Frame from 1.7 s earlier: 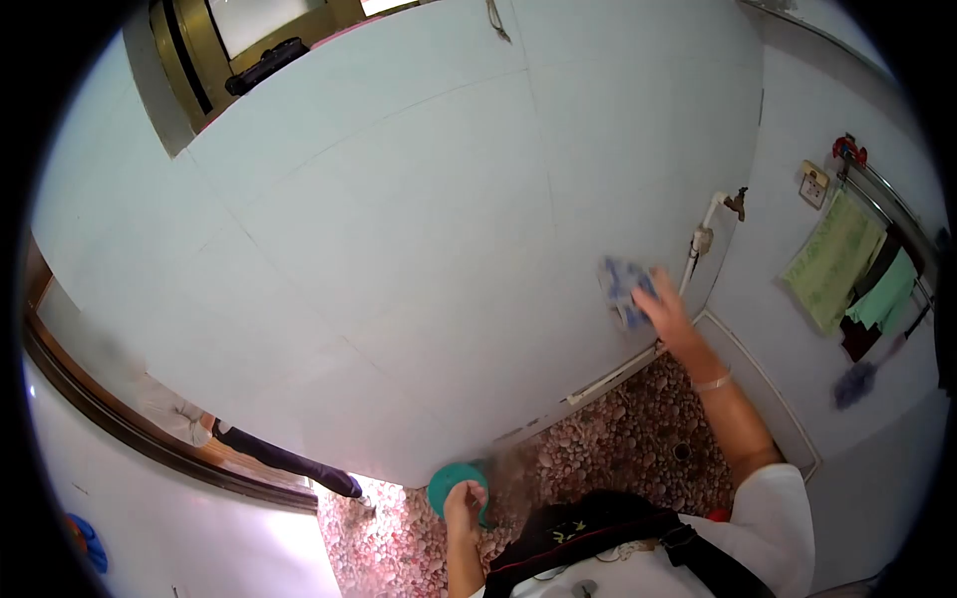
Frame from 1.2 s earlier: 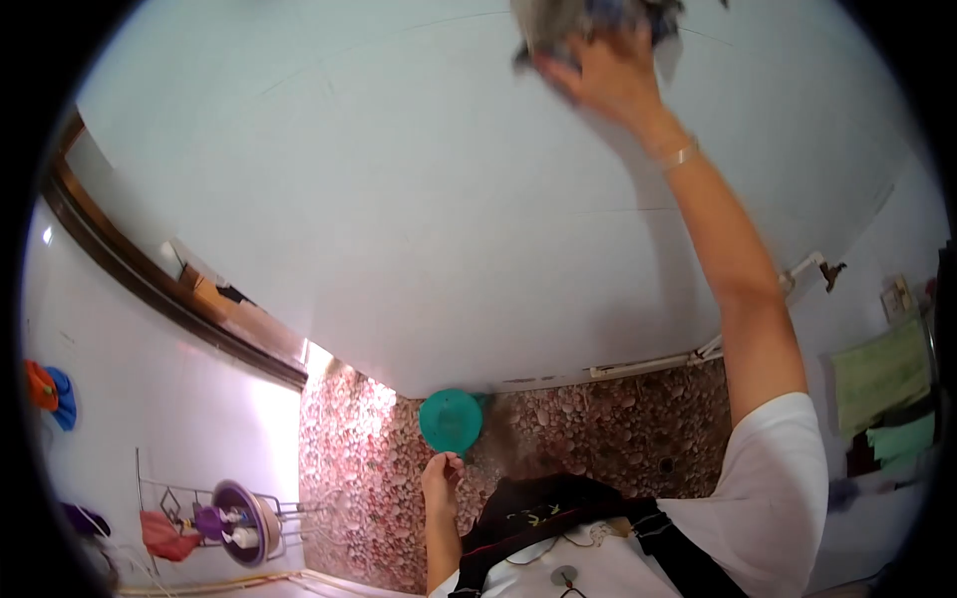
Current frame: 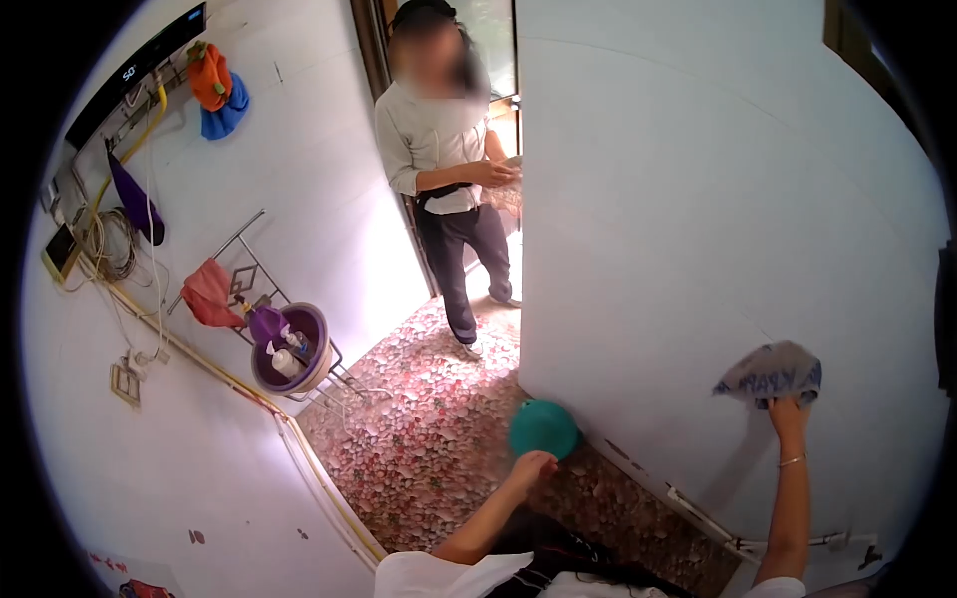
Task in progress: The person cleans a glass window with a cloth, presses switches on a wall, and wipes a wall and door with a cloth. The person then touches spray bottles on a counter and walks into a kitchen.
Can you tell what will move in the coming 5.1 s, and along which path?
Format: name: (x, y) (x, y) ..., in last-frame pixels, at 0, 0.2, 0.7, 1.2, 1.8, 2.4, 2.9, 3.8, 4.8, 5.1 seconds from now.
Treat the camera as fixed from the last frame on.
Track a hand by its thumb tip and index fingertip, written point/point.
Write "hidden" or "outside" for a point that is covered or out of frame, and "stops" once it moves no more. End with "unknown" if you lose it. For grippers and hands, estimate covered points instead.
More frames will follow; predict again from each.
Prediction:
blue and gray cleaning cloth: (772, 374) (773, 375) (779, 362) (819, 214) (887, 200) (699, 345) (830, 152) hidden (808, 94) (675, 178)
left hand: (547, 450)/(555, 456) (512, 453)/(519, 458) (535, 439)/(542, 443) (504, 409)/(511, 415) (489, 377)/(494, 383) (475, 387)/(483, 390) (496, 387)/(501, 391) (485, 389)/(490, 394) (475, 402)/(479, 405) (495, 393)/(500, 396)
right hand: (770, 390)/(784, 367) (776, 393)/(790, 368) (774, 380)/(788, 357) (810, 223)/(822, 214) (859, 181)/(873, 175) (697, 343)/(700, 335) (826, 143)/(835, 117) (823, 97)/(818, 65) (805, 102)/(820, 59) (690, 203)/(672, 160)

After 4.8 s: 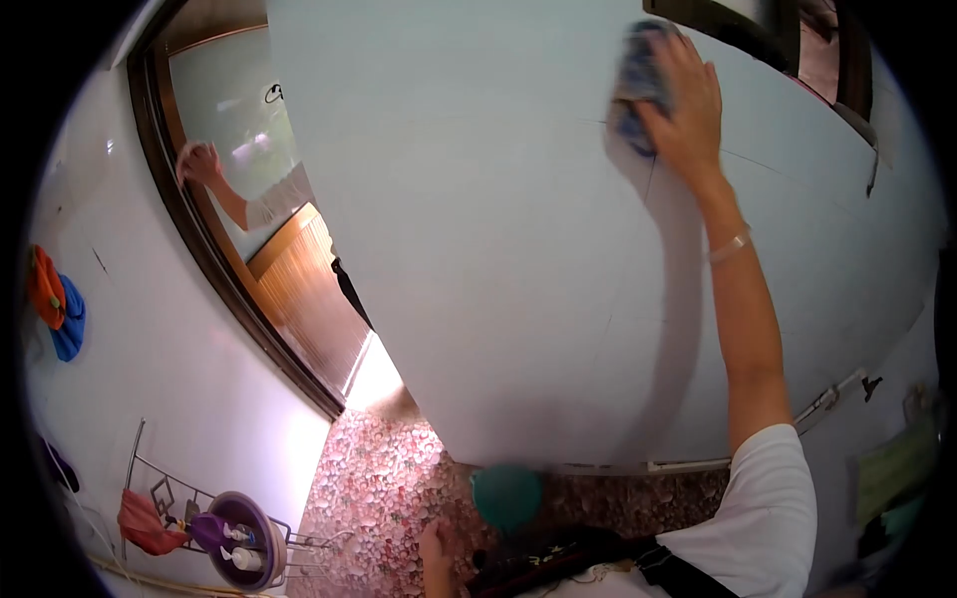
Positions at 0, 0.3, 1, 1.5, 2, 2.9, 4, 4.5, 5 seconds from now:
blue and gray cleaning cloth: (646, 87) (518, 238) (464, 284) (444, 187) (465, 198) (338, 188) (554, 200) outside outside
left hand: (434, 519)/(440, 519) (446, 502)/(453, 503) (370, 562)/(376, 559) (318, 511)/(324, 510) (319, 401)/(324, 402) (357, 308)/(360, 311) (368, 194)/(381, 181) (361, 193)/(378, 182) (361, 196)/(377, 183)
right hand: (643, 96)/(657, 41) (542, 254)/(509, 223) (485, 281)/(442, 259) (451, 173)/(436, 156) (465, 189)/(465, 171) (333, 208)/(344, 176) (556, 180)/(592, 166) outside outside

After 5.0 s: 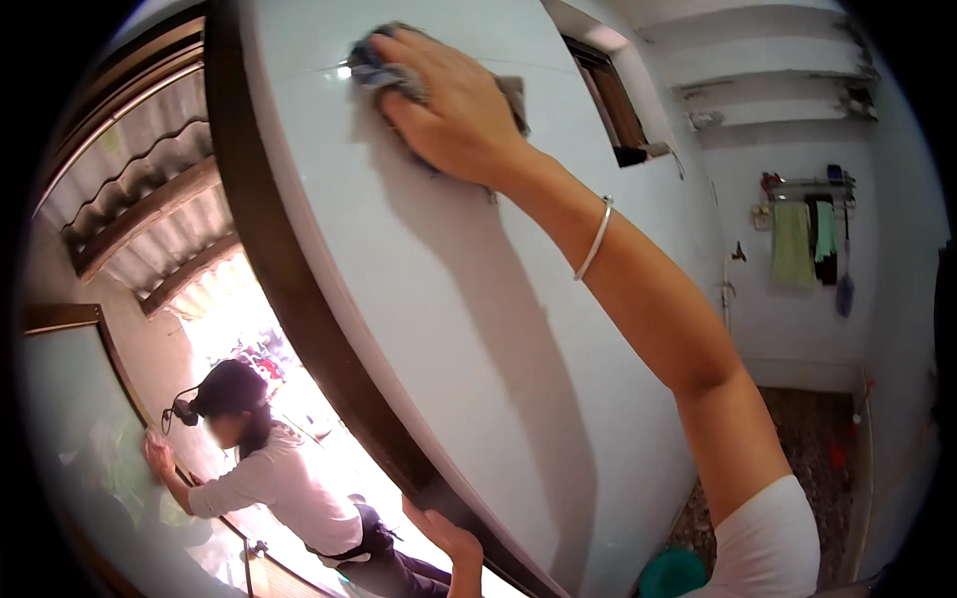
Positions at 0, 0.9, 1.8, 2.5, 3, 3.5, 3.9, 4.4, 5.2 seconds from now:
blue and gray cleaning cloth: (411, 82) (291, 31) (509, 337) (433, 8) (404, 32) hidden hidden hidden (453, 484)
left hand: (423, 508)/(406, 486) (451, 500)/(411, 484) (470, 489)/(425, 474) (500, 493)/(450, 473) (482, 484)/(437, 462) (475, 483)/(433, 460) (462, 490)/(425, 468) (438, 544)/(426, 529) (470, 492)/(454, 459)
right hand: (396, 88)/(397, 40) (260, 20)/(261, 22) (526, 338)/(494, 280) outside outside (297, 122)/(283, 102) (462, 467)/(437, 447) outside/(584, 590) outside/(601, 597)

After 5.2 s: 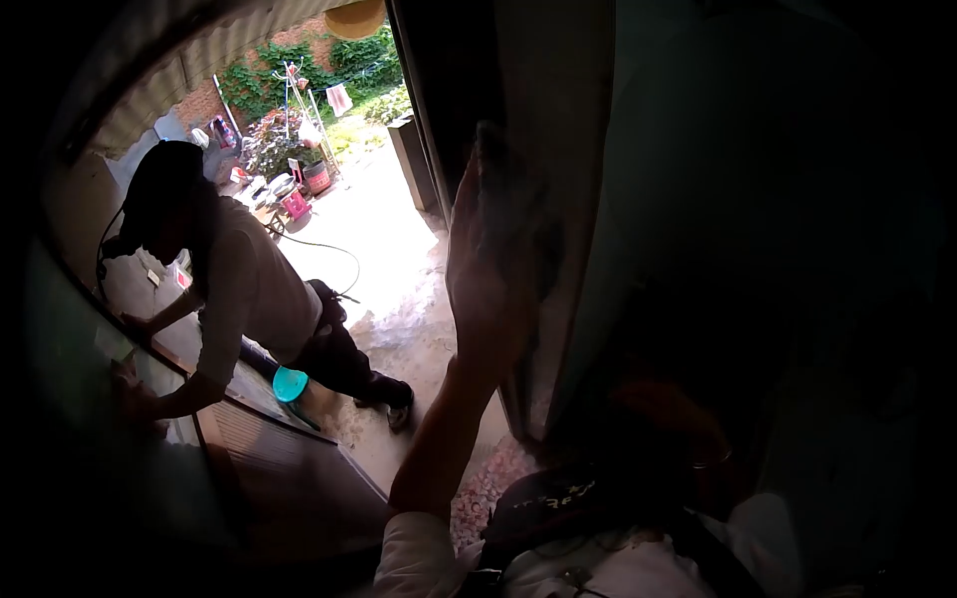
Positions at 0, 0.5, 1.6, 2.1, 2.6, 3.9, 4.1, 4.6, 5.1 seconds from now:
blue and gray cleaning cloth: (516, 209) (536, 261) (540, 248) (534, 254) (526, 289) (644, 376) (624, 380) (615, 386) (702, 260)
left hand: (541, 220)/(522, 175) (549, 268)/(531, 243) (547, 274)/(534, 253) (547, 289)/(534, 270) (541, 314)/(524, 290) (538, 190)/(444, 157) (541, 193)/(459, 148) (543, 182)/(464, 138) (542, 225)/(464, 169)
right hand: (627, 405)/(615, 399) (630, 398)/(621, 392) (607, 395)/(600, 389) (601, 398)/(595, 392) (604, 402)/(597, 394) (653, 383)/(650, 358) (635, 387)/(635, 362) (624, 390)/(626, 365) (634, 273)/(664, 238)

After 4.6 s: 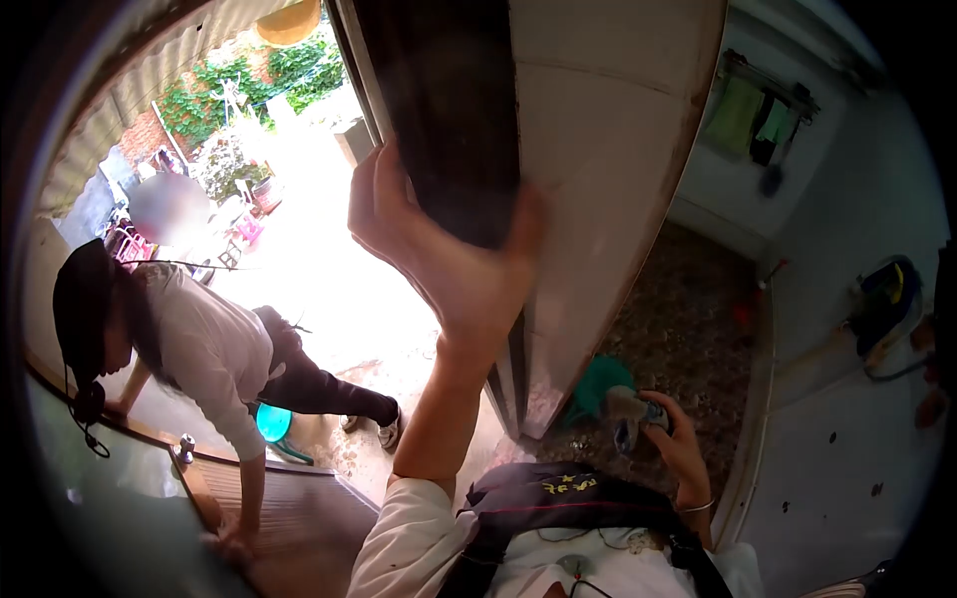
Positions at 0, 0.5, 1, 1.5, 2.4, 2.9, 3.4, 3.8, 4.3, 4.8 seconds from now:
blue and gray cleaning cloth: (634, 417) (783, 308) hidden hidden hidden hidden hidden hidden hidden (673, 396)
left hand: (531, 191)/(390, 139) (530, 249)/(403, 183) (534, 253)/(420, 195) (543, 260)/(429, 192) (539, 225)/(396, 165) (543, 266)/(422, 211) unknown
right hand: (645, 421)/(643, 391) (684, 326)/(737, 279) unknown

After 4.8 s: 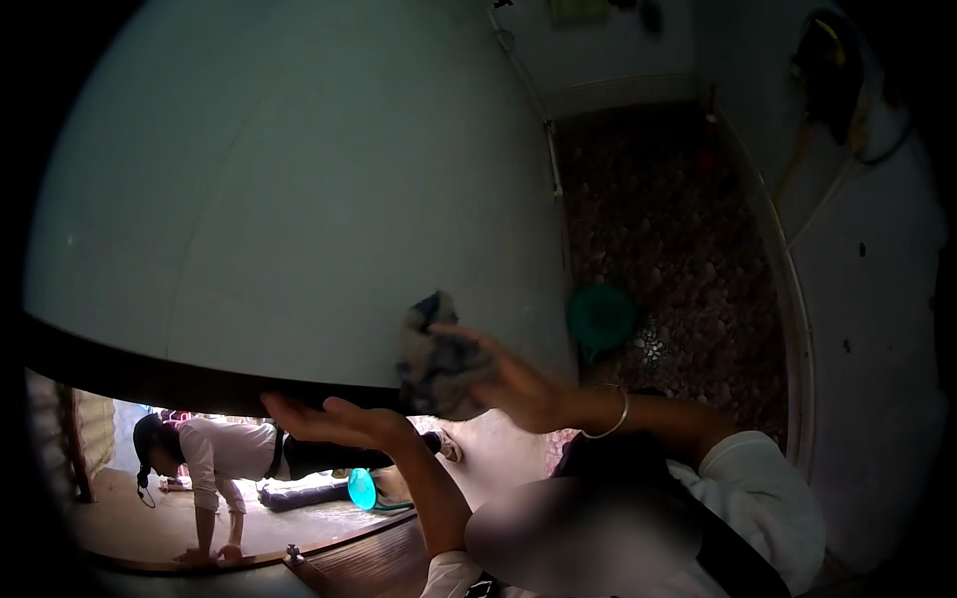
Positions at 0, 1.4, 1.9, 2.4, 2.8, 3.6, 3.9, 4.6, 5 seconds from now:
blue and gray cleaning cloth: (441, 359) (557, 436) (436, 500) (376, 487) (323, 413) (260, 364) (251, 350) (246, 380) (242, 394)
left hand: (321, 390)/(265, 392) (465, 437)/(422, 424) (428, 504)/(423, 493) (367, 488)/(369, 478) (316, 410)/(320, 398) (256, 363)/(261, 355) (248, 355)/(249, 346) (246, 388)/(242, 381) (240, 400)/(240, 394)
right hand: (466, 377)/(442, 334) (540, 414)/(542, 410) (484, 463)/(488, 458) (588, 437)/(591, 439) (484, 404)/(488, 407) (365, 324)/(368, 327) (344, 270)/(348, 271) (282, 324)/(286, 324) (302, 311)/(303, 312)

